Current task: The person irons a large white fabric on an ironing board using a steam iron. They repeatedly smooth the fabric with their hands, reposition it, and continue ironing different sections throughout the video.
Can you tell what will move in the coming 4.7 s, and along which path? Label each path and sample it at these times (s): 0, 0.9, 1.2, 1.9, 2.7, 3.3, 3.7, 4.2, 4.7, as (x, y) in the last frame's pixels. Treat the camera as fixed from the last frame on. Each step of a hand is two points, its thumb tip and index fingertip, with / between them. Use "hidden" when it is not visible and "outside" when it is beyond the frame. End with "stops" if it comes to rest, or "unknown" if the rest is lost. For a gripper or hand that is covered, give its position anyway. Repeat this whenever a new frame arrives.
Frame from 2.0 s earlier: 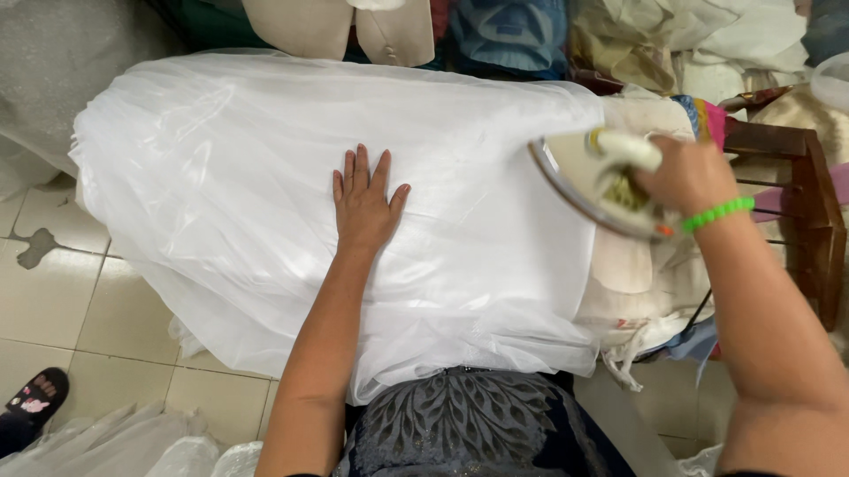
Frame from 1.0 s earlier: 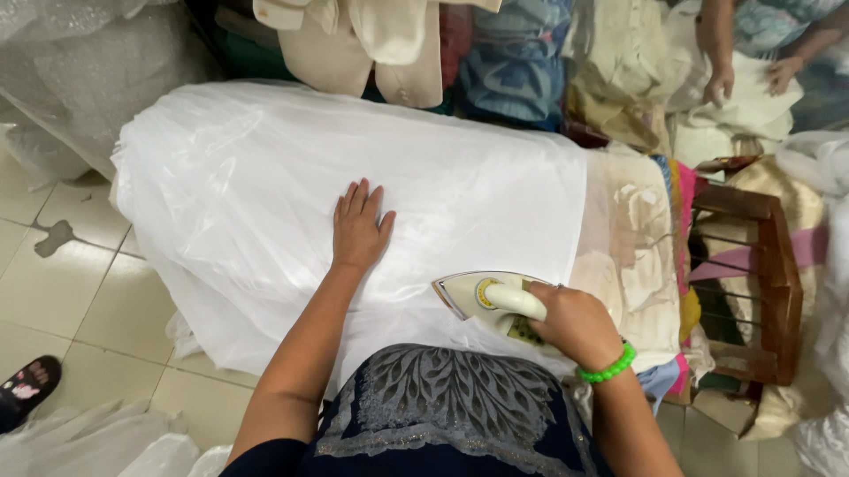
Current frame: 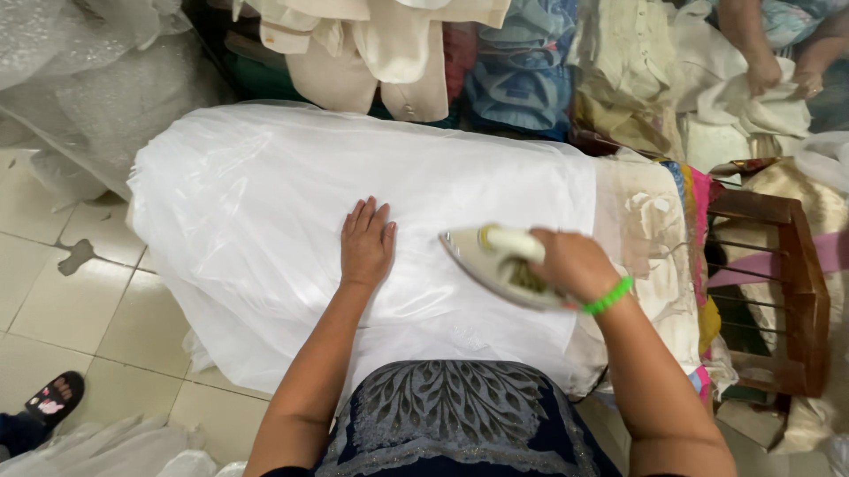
cream clothes iron: (508, 264) (568, 200) (528, 320) (455, 172) (357, 212) (295, 156) (399, 160) (535, 173) (376, 149)
left hand: (395, 230)/(388, 214) (395, 229)/(387, 211) (390, 230)/(378, 209) (371, 229)/(354, 206) (239, 227)/(225, 215) (240, 224)/(229, 213) (243, 217)/(230, 207) (260, 218)/(238, 214) (266, 217)/(241, 211)
right hand: (526, 274)/(531, 257) (592, 205)/(592, 185) (561, 344)/(551, 314) (469, 166)/(476, 147) (375, 212)/(371, 190) (305, 141)/(307, 126) (418, 150)/(425, 135) (552, 171)/(566, 154) (389, 142)/(393, 124)

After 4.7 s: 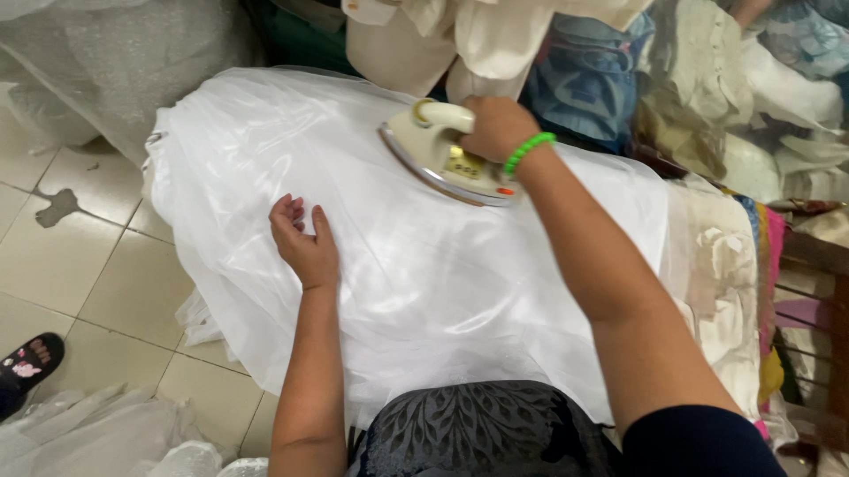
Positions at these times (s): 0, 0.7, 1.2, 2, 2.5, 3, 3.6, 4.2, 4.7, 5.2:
cream clothes iron: (444, 152) (455, 171) (689, 255) (650, 310) (643, 249) (525, 364) (555, 179) (621, 384) (696, 218) (619, 388)
left hand: (316, 217)/(291, 208) (314, 219)/(294, 207) (314, 219)/(296, 210) (315, 212)/(294, 212) (302, 216)/(296, 212) (292, 220)/(291, 213) (285, 224)/(289, 215) (291, 220)/(292, 211) (298, 226)/(303, 217) (298, 222)/(300, 216)
right hand: (463, 147)/(467, 126) (452, 150)/(467, 136) (701, 237)/(711, 228) (660, 312)/(668, 283) (644, 241)/(660, 210) (550, 374)/(533, 338) (567, 153)/(571, 136) (652, 407)/(646, 373) (677, 198)/(685, 188) (618, 395)/(611, 379)

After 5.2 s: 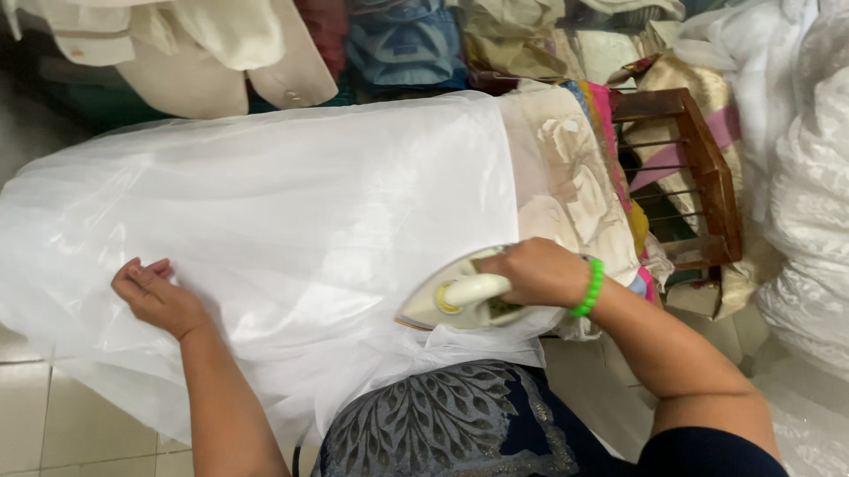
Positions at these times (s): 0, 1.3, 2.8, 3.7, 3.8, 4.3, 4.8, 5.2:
cream clothes iron: (467, 294) (705, 143) (647, 183) stops
large white satin fabric: (272, 258) (272, 258) (267, 261) (272, 252) (284, 256) (289, 254) (285, 272) (319, 266)
left hand: (129, 276)/(139, 270) (155, 241)/(162, 232) (61, 235)/outside outside outside (107, 326)/(46, 321) (66, 272)/(24, 287) (20, 326)/outside
right hand: (498, 301)/(487, 290) (654, 109)/(683, 101) (449, 148)/(467, 144) (572, 187)/(579, 171) (563, 239)/(573, 218) (481, 118)/(523, 85) (487, 105)/(498, 107) (632, 132)/(646, 142)

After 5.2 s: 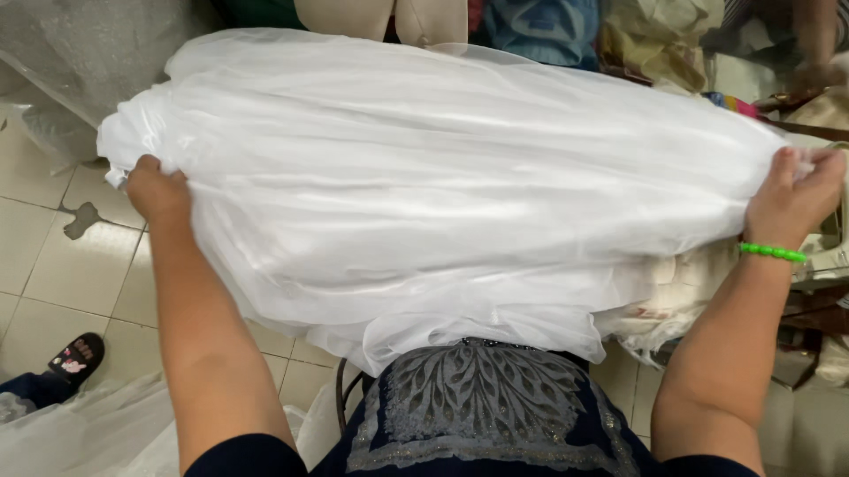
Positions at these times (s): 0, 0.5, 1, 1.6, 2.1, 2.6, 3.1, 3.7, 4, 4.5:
large white satin fabric: (424, 199) (418, 201) (418, 209) (419, 206) (423, 207) (434, 200) (422, 192) (407, 206) (380, 201) (385, 200)
left hand: (164, 178)/(153, 160) (407, 271)/(418, 262) (405, 310)/(424, 299) (417, 315)/(425, 304) (389, 292)/(395, 264) (207, 106)/(130, 96) (175, 93)/(164, 95) (184, 204)/(145, 185) (400, 278)/(402, 222) (438, 298)/(434, 277)
right hand: (793, 148)/(806, 163) (720, 189)/(725, 149) (657, 344)/(646, 336) (641, 105)/(679, 103) (696, 142)/(700, 147) (686, 172)/(694, 175) (655, 165)/(655, 155) (684, 220)/(700, 205) (658, 262)/(659, 223) (666, 310)/(668, 284)

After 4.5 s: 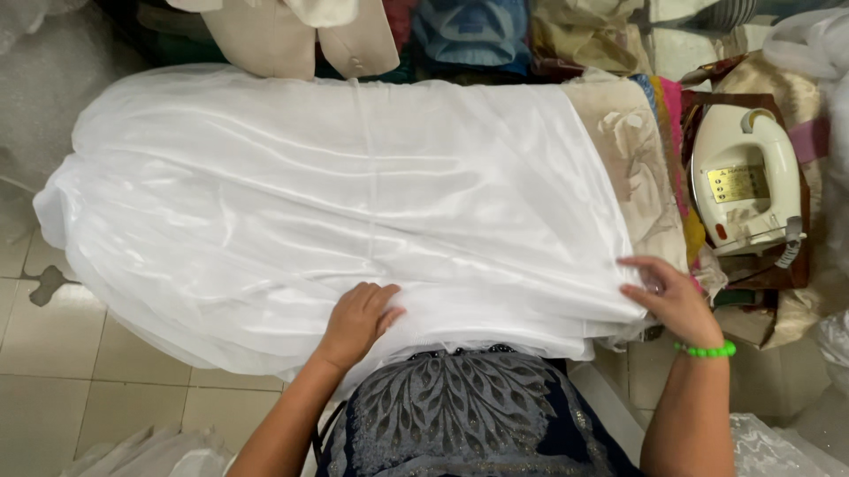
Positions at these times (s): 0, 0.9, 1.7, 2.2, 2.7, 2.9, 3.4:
left hand: (405, 317)/(398, 297) (437, 345)/(446, 320) (453, 337)/(456, 333) (451, 333)/(447, 333) (440, 337)/(450, 337) (452, 349)/(454, 306) (462, 345)/(467, 312)
right hand: (627, 294)/(626, 268) (644, 341)/(658, 286) (598, 67)/(635, 63) (500, 178)/(493, 148) (614, 193)/(622, 196) (630, 235)/(643, 238) (615, 267)/(622, 232)

